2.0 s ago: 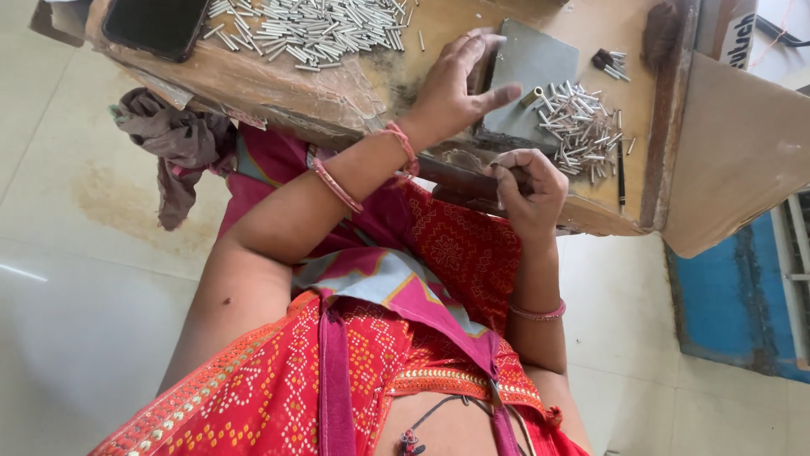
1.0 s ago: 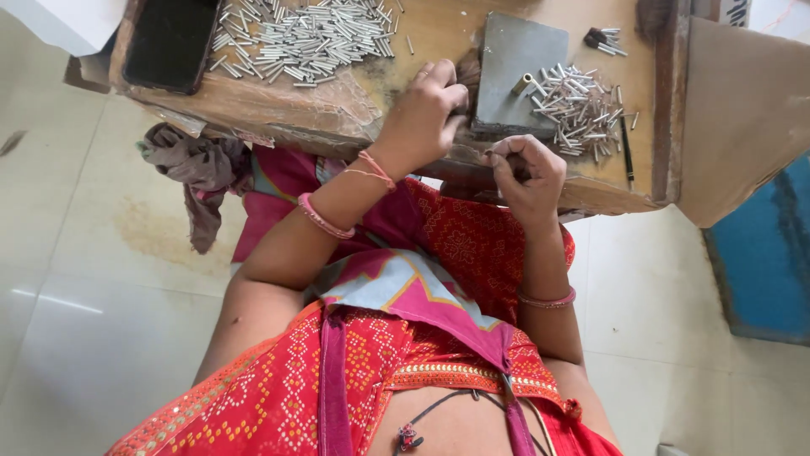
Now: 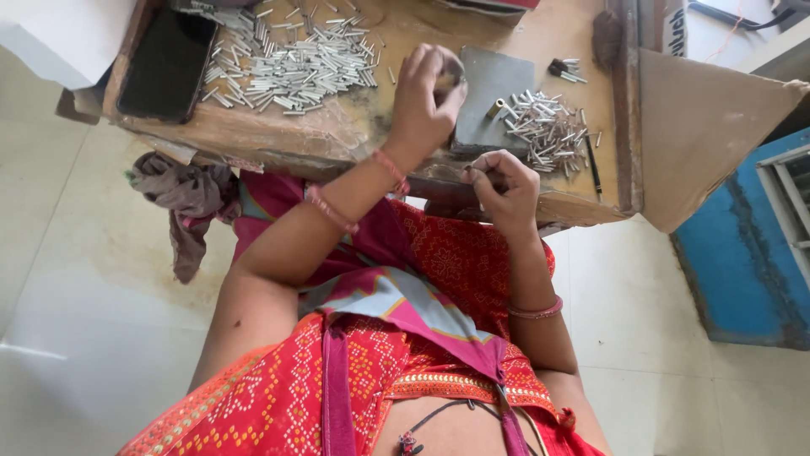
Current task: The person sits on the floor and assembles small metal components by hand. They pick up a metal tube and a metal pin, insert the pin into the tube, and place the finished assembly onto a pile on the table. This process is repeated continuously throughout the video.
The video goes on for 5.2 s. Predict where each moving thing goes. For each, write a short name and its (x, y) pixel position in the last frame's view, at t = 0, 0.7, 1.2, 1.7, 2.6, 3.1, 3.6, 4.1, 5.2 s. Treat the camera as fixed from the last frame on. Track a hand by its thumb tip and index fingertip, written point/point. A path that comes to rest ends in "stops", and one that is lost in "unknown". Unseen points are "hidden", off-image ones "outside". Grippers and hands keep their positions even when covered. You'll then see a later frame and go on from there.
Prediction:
small silver metal tube: hidden hidden hidden hidden (497, 181) (497, 191) (497, 200) (492, 200) (498, 209)
small tuft of brown bristles: (468, 170) (470, 171) (462, 180) (476, 178) (495, 187) (501, 196) (504, 203) (499, 202) (502, 212)
left hand: (461, 85)/(455, 72) (466, 169)/(461, 171) (460, 178)/(454, 182) (401, 80)/(412, 70) (485, 189)/(497, 176) (488, 200)/(500, 192) (493, 206)/(477, 195) (488, 208)/(473, 198) (495, 213)/(479, 209)
right hand: (478, 170)/(478, 167) (476, 178)/(481, 166) (466, 187)/(469, 175) (478, 173)/(482, 173) (505, 183)/(501, 184) (509, 205)/(509, 196) (514, 205)/(515, 201) (500, 206)/(503, 196) (498, 209)/(509, 207)

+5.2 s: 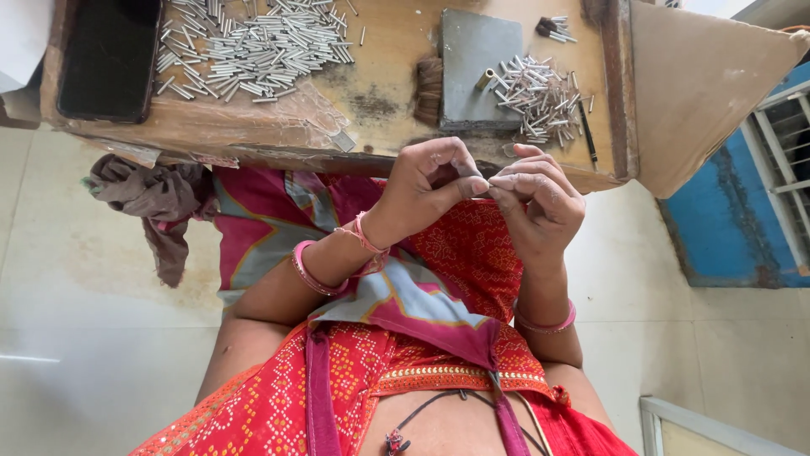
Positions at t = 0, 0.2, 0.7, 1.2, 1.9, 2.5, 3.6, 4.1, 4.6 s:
small silver metal tube: (487, 182) (491, 185) (493, 176) (523, 123) (594, 74) (546, 104) hidden hidden hidden
small tuft of brown bristles: hidden hidden hidden hidden hidden hidden hidden (463, 128) (451, 165)
left hand: (484, 186)/(467, 183) (486, 183)/(467, 186) (491, 180)/(474, 181) (485, 205)/(470, 178) (292, 194)/(284, 187) (249, 176)/(246, 176) (438, 105)/(444, 79) (435, 107)/(433, 87) (415, 99)/(417, 38)
right hand: (488, 182)/(499, 179) (492, 185)/(503, 182) (494, 175)/(500, 174) (540, 125)/(543, 126) (592, 95)/(603, 76) (555, 112)/(558, 101) (457, 111)/(458, 105) (472, 122)/(477, 120) (452, 176)/(453, 164)

